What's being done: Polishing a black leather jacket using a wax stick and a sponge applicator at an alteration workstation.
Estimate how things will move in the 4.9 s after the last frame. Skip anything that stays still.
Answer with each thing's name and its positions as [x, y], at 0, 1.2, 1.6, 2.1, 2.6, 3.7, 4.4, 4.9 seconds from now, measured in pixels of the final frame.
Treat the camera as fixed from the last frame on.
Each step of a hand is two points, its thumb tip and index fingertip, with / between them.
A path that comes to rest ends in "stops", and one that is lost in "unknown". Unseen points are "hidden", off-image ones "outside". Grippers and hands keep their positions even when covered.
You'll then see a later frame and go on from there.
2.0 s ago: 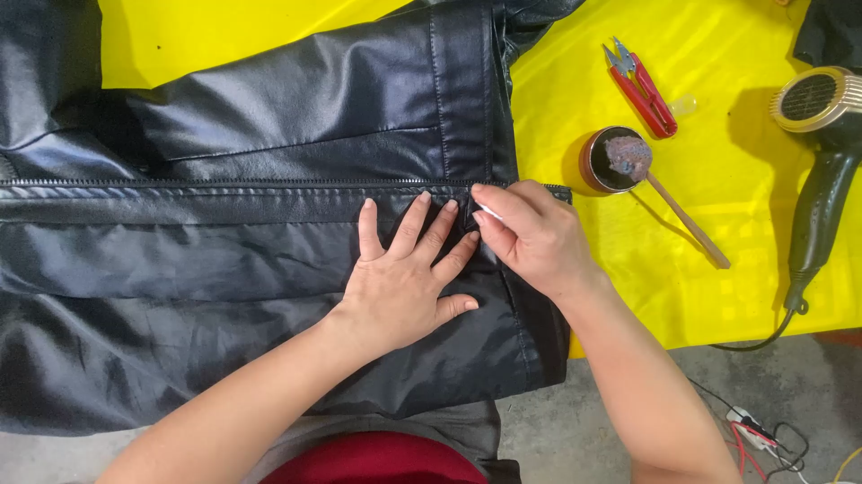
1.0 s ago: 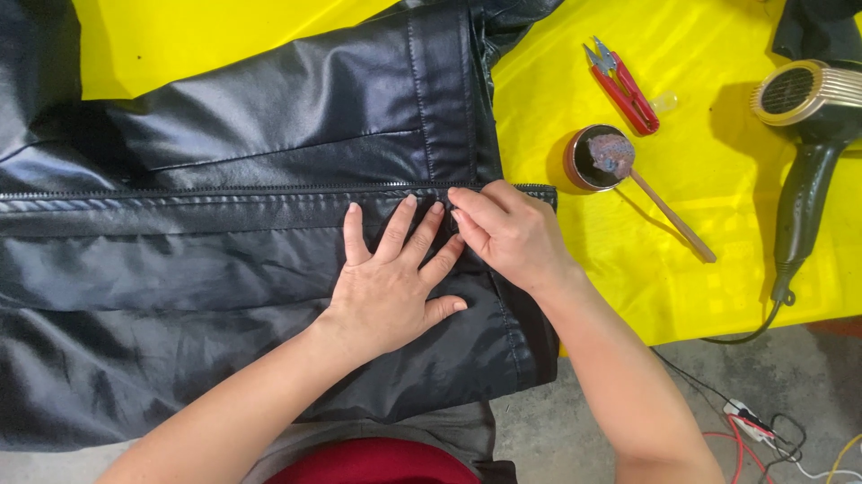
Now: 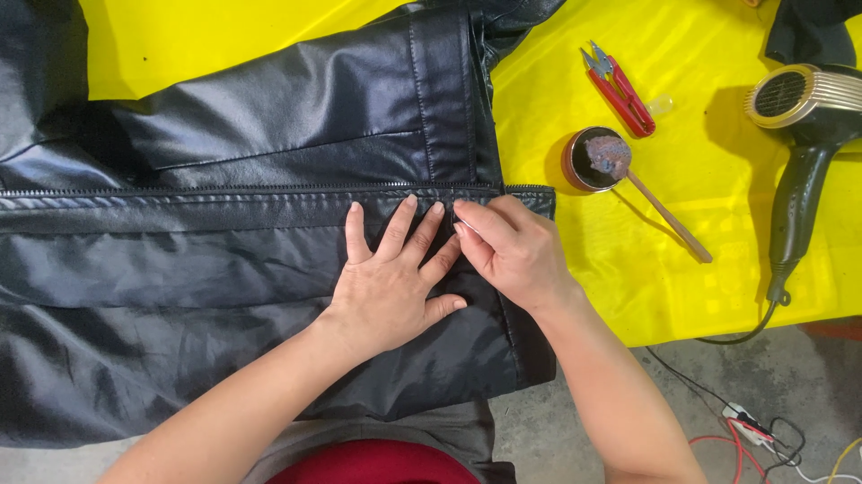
small clear spray bottle with white top: [471, 230] [691, 129] [668, 25] stops
sponge applicator with wooden handle: [646, 191] [646, 191] [646, 191] [646, 191] [646, 179] [537, 271] [577, 320] [552, 325]
left hand: [465, 305]/[460, 233] [457, 276]/[457, 239] [427, 217]/[436, 204] [428, 232]/[428, 198] [443, 246]/[438, 194] [446, 282]/[434, 185] [460, 298]/[445, 190] [429, 291]/[416, 196]
right hand: [462, 222]/[459, 208] [691, 126]/[721, 91] [664, 19]/[681, 8] [618, 170]/[637, 145] [620, 172]/[637, 132] [490, 272]/[463, 260] [535, 307]/[531, 276] [496, 332]/[495, 308]

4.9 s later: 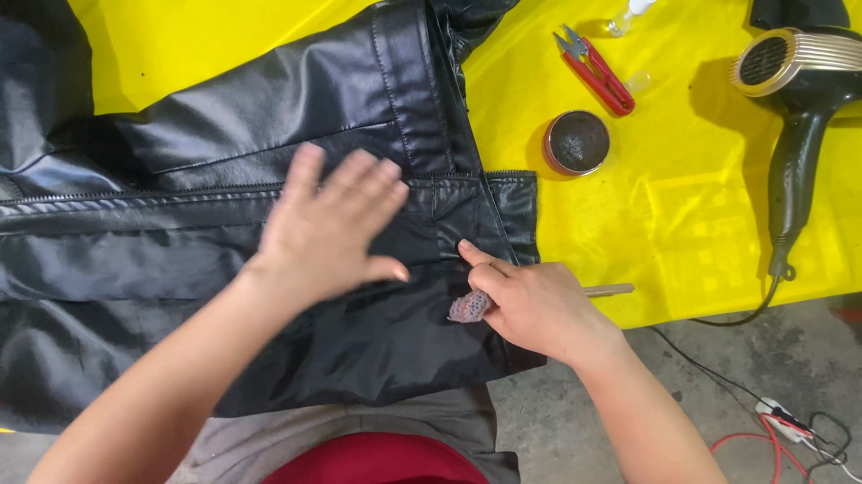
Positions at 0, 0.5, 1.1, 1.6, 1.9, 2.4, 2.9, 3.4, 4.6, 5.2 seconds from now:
sponge applicator with wooden handle: [528, 300] [529, 297] [509, 282] [649, 187] [665, 159] [551, 201] [524, 235] [511, 219] [510, 217] [462, 221]
left hand: [411, 274]/[394, 183] [409, 297]/[405, 206] unknown
right hand: [480, 313]/[478, 289] [482, 311]/[487, 290] [478, 294]/[466, 267] [598, 207]/[620, 150] [605, 139]/[602, 110] [499, 204]/[478, 176] [504, 231]/[493, 195] [496, 213]/[482, 197] [490, 206]/[476, 188] [422, 206]/[403, 175]

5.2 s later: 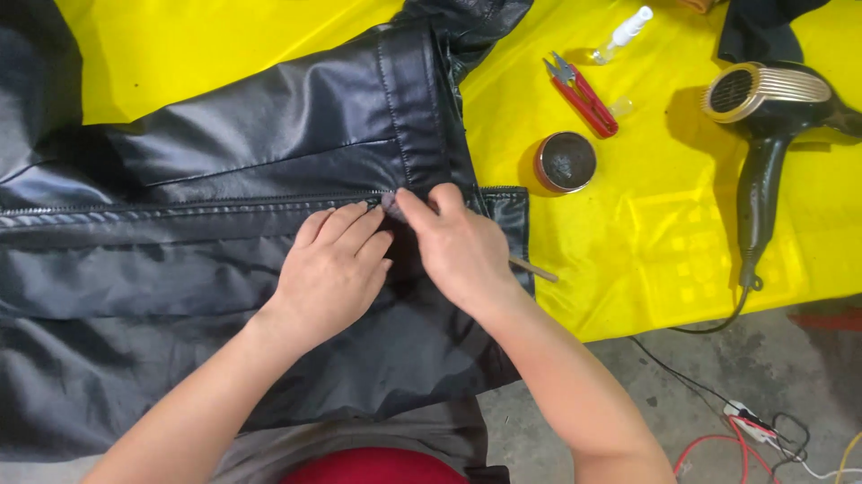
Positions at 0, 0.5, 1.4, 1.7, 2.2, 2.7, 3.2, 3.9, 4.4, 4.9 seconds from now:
sponge applicator with wooden handle: [461, 238] [623, 202] [546, 219] [517, 229] [528, 236] [493, 231] [512, 237] [632, 210] [501, 228] [490, 225]
left hand: [386, 264]/[387, 236] [406, 255]/[414, 235] [423, 271]/[440, 246] [425, 270]/[439, 248] [425, 270]/[441, 247] [424, 270]/[435, 249] [425, 269]/[437, 247] [424, 269]/[441, 244] [426, 267]/[450, 244] [429, 270]/[449, 246]
right hand: [422, 223]/[404, 192] [584, 175]/[577, 147] [489, 207]/[458, 191] [475, 222]/[439, 205] [483, 227]/[448, 204] [456, 223]/[426, 199] [474, 224]/[443, 199] [593, 181]/[574, 158] [468, 225]/[434, 196] [454, 223]/[427, 193]

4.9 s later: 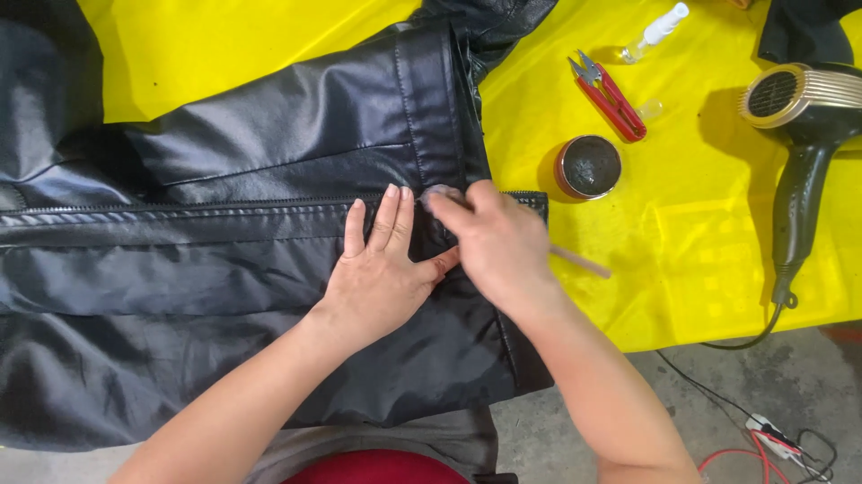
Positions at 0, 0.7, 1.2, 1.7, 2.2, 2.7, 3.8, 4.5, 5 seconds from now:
sponge applicator with wooden handle: [505, 230] [575, 226] [514, 216] [472, 224] [455, 267] [431, 324] [381, 392] [360, 404] [379, 382]
left hand: [441, 275]/[463, 251] [416, 314]/[423, 249] [415, 317]/[421, 256] [415, 315]/[420, 256] [417, 313]/[423, 254] [402, 298]/[406, 249] [358, 356]/[380, 340] [330, 409]/[362, 408] [359, 363]/[399, 336]
right hand: [468, 227]/[441, 196] [544, 200]/[504, 180] [458, 215]/[422, 200] [432, 220]/[399, 208] [432, 259]/[416, 214] [428, 326]/[419, 280] [399, 398]/[379, 417] [383, 410]/[370, 450] [390, 386]/[388, 347]

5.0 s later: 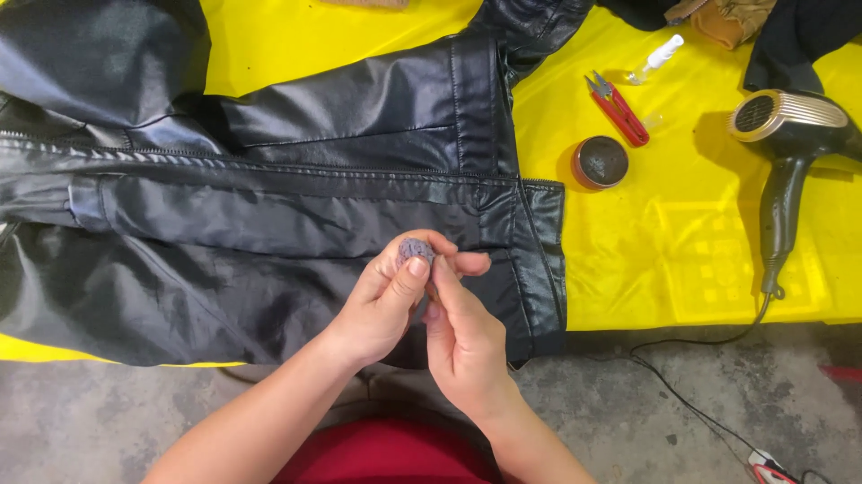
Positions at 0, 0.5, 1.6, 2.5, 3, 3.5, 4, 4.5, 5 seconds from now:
sponge applicator with wooden handle: [431, 292] [440, 281] [501, 233] [469, 227] [465, 229] [486, 221] [477, 237] [477, 250] [482, 254]
left hand: [424, 260]/[452, 252] [426, 246]/[439, 224] [433, 245]/[448, 223] stops
right hand: [434, 308]/[440, 265] [448, 290]/[448, 241] [499, 231]/[491, 183] [471, 226]/[461, 184] [471, 226]/[465, 183] [488, 223]/[483, 181] [485, 236]/[476, 195] [483, 252]/[471, 212] [490, 251]/[477, 214]

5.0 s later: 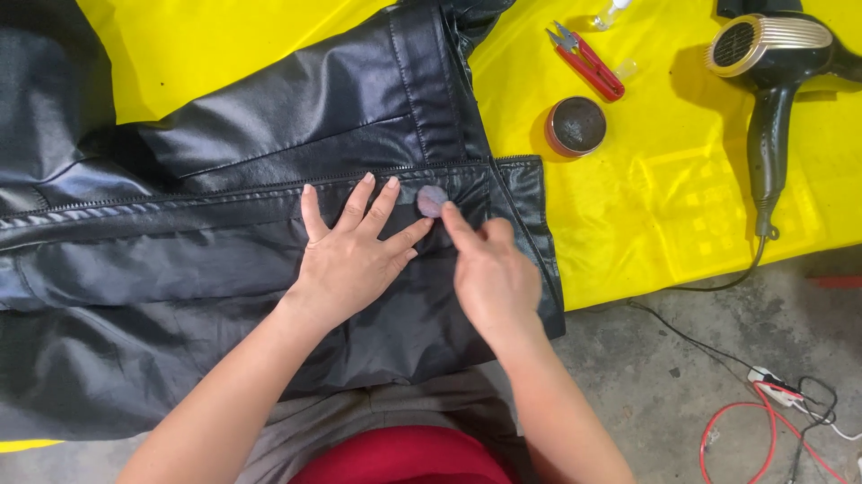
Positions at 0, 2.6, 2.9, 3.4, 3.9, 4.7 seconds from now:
black leather jacket: [279, 225] [225, 266] [258, 252] [272, 248] stops
sponge applicator with wooden handle: [465, 246] [607, 150] [607, 150] [607, 150] [607, 150] [622, 148]
left hand: [413, 246]/[425, 224] [46, 8]/[16, 21] [304, 89]/[286, 61] [371, 134]/[377, 91] [329, 127]/[333, 73] [322, 112]/[331, 78]
right hand: [472, 246]/[452, 208] [452, 435]/[455, 431] [467, 422]/[488, 413] [346, 382]/[325, 299] [600, 126]/[619, 108] [608, 143]/[602, 107]

